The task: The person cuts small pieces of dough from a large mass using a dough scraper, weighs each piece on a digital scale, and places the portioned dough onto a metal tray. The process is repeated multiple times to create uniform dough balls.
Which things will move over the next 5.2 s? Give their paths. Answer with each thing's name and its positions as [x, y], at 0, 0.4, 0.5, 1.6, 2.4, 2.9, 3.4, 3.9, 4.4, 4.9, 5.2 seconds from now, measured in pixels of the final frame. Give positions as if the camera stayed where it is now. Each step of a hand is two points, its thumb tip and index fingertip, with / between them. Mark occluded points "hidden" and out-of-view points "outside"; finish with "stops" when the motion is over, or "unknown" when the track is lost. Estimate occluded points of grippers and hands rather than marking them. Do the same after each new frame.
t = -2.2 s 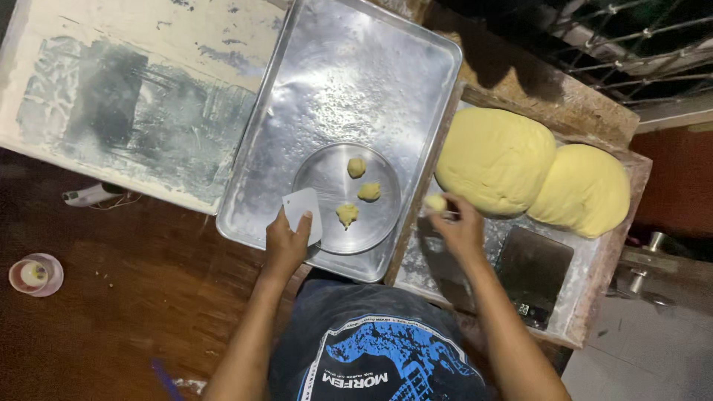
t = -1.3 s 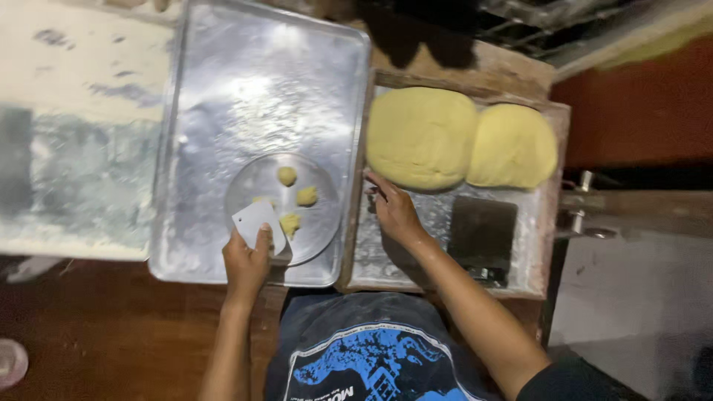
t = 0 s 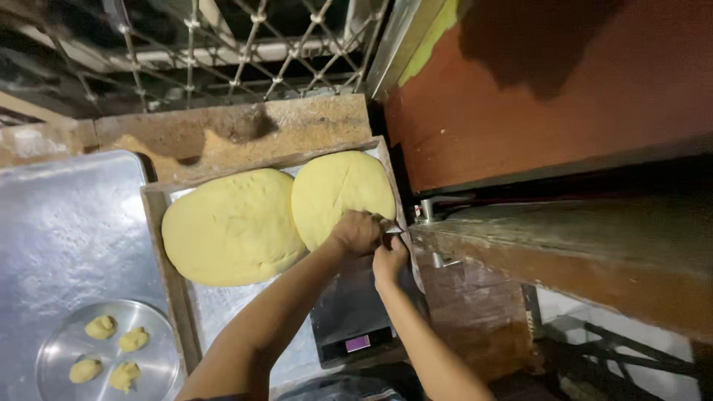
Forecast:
white plastic dough scraper: [390, 228] [389, 229] [387, 223] [368, 232] [337, 237] [215, 286] outside outside outside [267, 341] [275, 331]
yellow dough strip: hidden [384, 253] [385, 257] [368, 257] [349, 288] [289, 331] outside outside [222, 312] stops
left hand: [378, 237]/[376, 233] [380, 234]/[375, 233] [379, 229]/[374, 228] [360, 240]/[358, 237] [336, 245]/[339, 239] [220, 285]/[225, 279] outside outside outside [266, 356]/[262, 352] [266, 354]/[263, 332]
right hand: [379, 238]/[386, 229] [372, 259]/[388, 241] [364, 262]/[387, 245] [367, 274]/[365, 263] [359, 307]/[353, 301] [289, 375]/[282, 356] outside outside [243, 364]/[238, 341] [288, 348]/[283, 321] [291, 352]/[286, 337]

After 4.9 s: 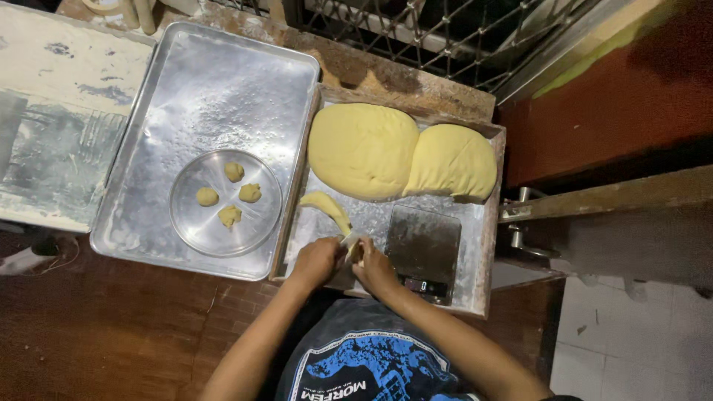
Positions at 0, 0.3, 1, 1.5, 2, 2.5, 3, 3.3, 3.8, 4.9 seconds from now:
white plastic dough scraper: [349, 244] [357, 241] [371, 238] [364, 240] [354, 239] [354, 236] [358, 238] [357, 235] [349, 236] [360, 237]
small yellow dough piece: hidden [367, 246] [376, 261] [423, 248] [425, 245] [425, 245] [425, 245] [425, 245] [425, 245] [429, 237]
left hand: [344, 255]/[340, 252] [344, 254]/[346, 237] [361, 236]/[364, 233] [355, 240]/[357, 236] [358, 248]/[351, 235] [357, 247]/[350, 241] [348, 245]/[349, 236] [358, 241]/[352, 237] [352, 241]/[344, 237] [362, 243]/[353, 244]
right hand: [355, 265]/[360, 242] [361, 265]/[363, 250] [373, 262]/[370, 255] [419, 260]/[425, 229] [455, 237]/[470, 218] [367, 255]/[372, 253] [363, 256]/[363, 255] [388, 259]/[387, 258] [431, 243]/[437, 240] [433, 247]/[428, 234]

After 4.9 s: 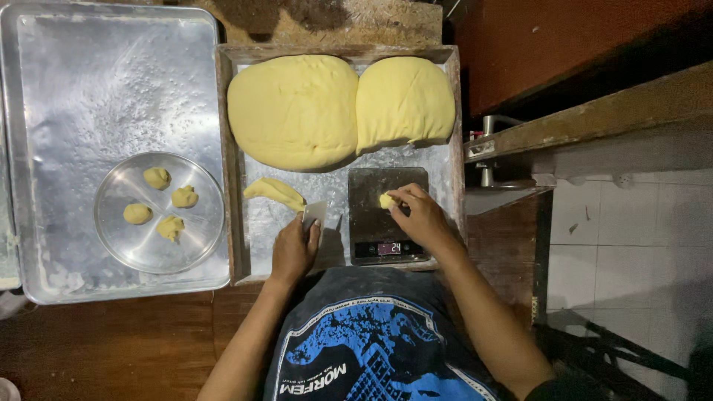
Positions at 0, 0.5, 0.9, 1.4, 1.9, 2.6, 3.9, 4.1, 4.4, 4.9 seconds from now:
white plastic dough scraper: [314, 217] [302, 214] [314, 220] [319, 214] [310, 219] [307, 222] [307, 226] [305, 228] [306, 228] [286, 233]
small yellow dough piece: [388, 200] [390, 197] [390, 197] [390, 197] [390, 197] [390, 197] [394, 195] [397, 191] [403, 187] [388, 183]
left hand: [317, 224]/[310, 226] [305, 221]/[301, 219] [318, 227]/[311, 222] [320, 224]/[311, 209] [312, 222]/[303, 216] [310, 218]/[304, 223] [311, 226]/[303, 224] [309, 227]/[302, 227] [310, 226]/[303, 228] [286, 231]/[280, 229]
right hand: [394, 211]/[387, 197] [315, 223]/[320, 221] [328, 224]/[330, 227] [354, 224]/[353, 219] [330, 232]/[337, 230] [416, 198]/[408, 179] [391, 208]/[393, 198] [405, 193]/[402, 181] [412, 187]/[408, 180] [392, 193]/[392, 181]

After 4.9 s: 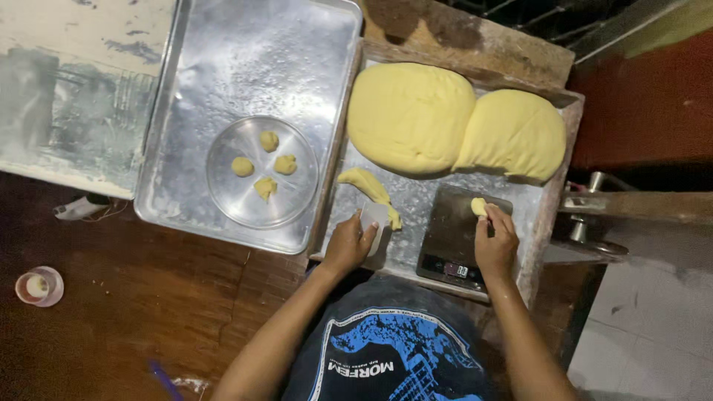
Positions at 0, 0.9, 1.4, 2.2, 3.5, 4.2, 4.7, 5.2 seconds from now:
white plastic dough scraper: [373, 225] [241, 226] [380, 197] [393, 220] [386, 204] [451, 227] [493, 238] [419, 212]
small yellow dough piece: [479, 207] [245, 146] stops
small yellow dough piece: hidden hidden [397, 216] [403, 229] [471, 213] [480, 233] [474, 230] [474, 230]
left hand: [375, 224]/[367, 219] [242, 217]/[245, 219] [373, 206]/[375, 194] [393, 228]/[389, 224] [390, 199]/[379, 213] [454, 228]/[443, 228] [477, 244]/[479, 239] [428, 210]/[415, 223]
right hand: [482, 218]/[486, 207] [263, 155]/[252, 141] [391, 220]/[409, 203] [396, 230]/[410, 223] [456, 207]/[452, 187] [499, 248]/[500, 232] [507, 258]/[496, 254] [488, 222]/[484, 219]

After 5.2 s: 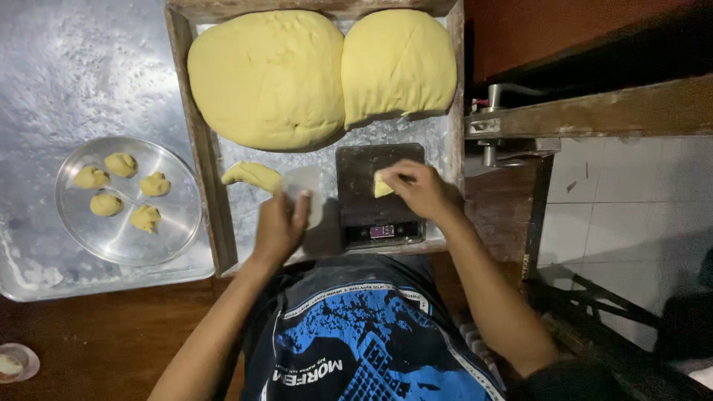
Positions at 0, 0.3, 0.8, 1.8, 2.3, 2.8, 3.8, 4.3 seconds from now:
white plastic dough scraper: [302, 195] [232, 229] [298, 209] [112, 291] [46, 257] [130, 203] [248, 219] [252, 221]
small yellow dough piece: [382, 184] [382, 184] [382, 184] [169, 213] [163, 216] [167, 212] [176, 205] [176, 205]
left hand: [310, 191]/[304, 208] [232, 222]/[228, 230] [304, 207]/[300, 215] [102, 290]/[108, 291] [43, 247]/[49, 237] [130, 206]/[136, 212] [250, 218]/[241, 227] [253, 212]/[251, 223]
right hand: [385, 178]/[381, 175] [270, 182]/[270, 179] [371, 163]/[377, 150] [175, 223]/[161, 214] [160, 228]/[158, 210] [236, 198]/[240, 167] [356, 206]/[358, 185] [405, 172]/[393, 151]

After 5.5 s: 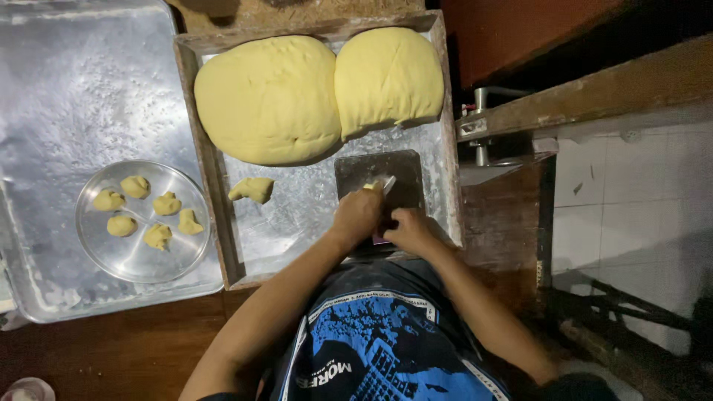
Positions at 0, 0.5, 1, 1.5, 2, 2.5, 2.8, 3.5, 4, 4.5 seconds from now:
white plastic dough scraper: [387, 187] [245, 238] [274, 232] [373, 191] [307, 219] [246, 248] [332, 217] [173, 299] [107, 334] [84, 329]
small yellow dough piece: [372, 187] [372, 187] [372, 187] [372, 187] [372, 187] [372, 187] [365, 201] [168, 249] [91, 268] [87, 275]
left hand: [376, 198]/[378, 191] [243, 231]/[236, 237] [277, 228]/[278, 237] [365, 209]/[368, 194] [314, 217]/[308, 223] [245, 243]/[243, 246] [332, 215]/[324, 209] [164, 291]/[176, 290] [101, 330]/[94, 322] [75, 326]/[79, 320]
right hand: [384, 232]/[393, 229] [263, 194]/[271, 190] [301, 187]/[297, 180] [384, 202]/[387, 202] [352, 202]/[346, 196] [261, 185]/[258, 180] [375, 197]/[374, 169] [174, 262]/[157, 238] [106, 288]/[73, 275] [100, 270]/[86, 254]

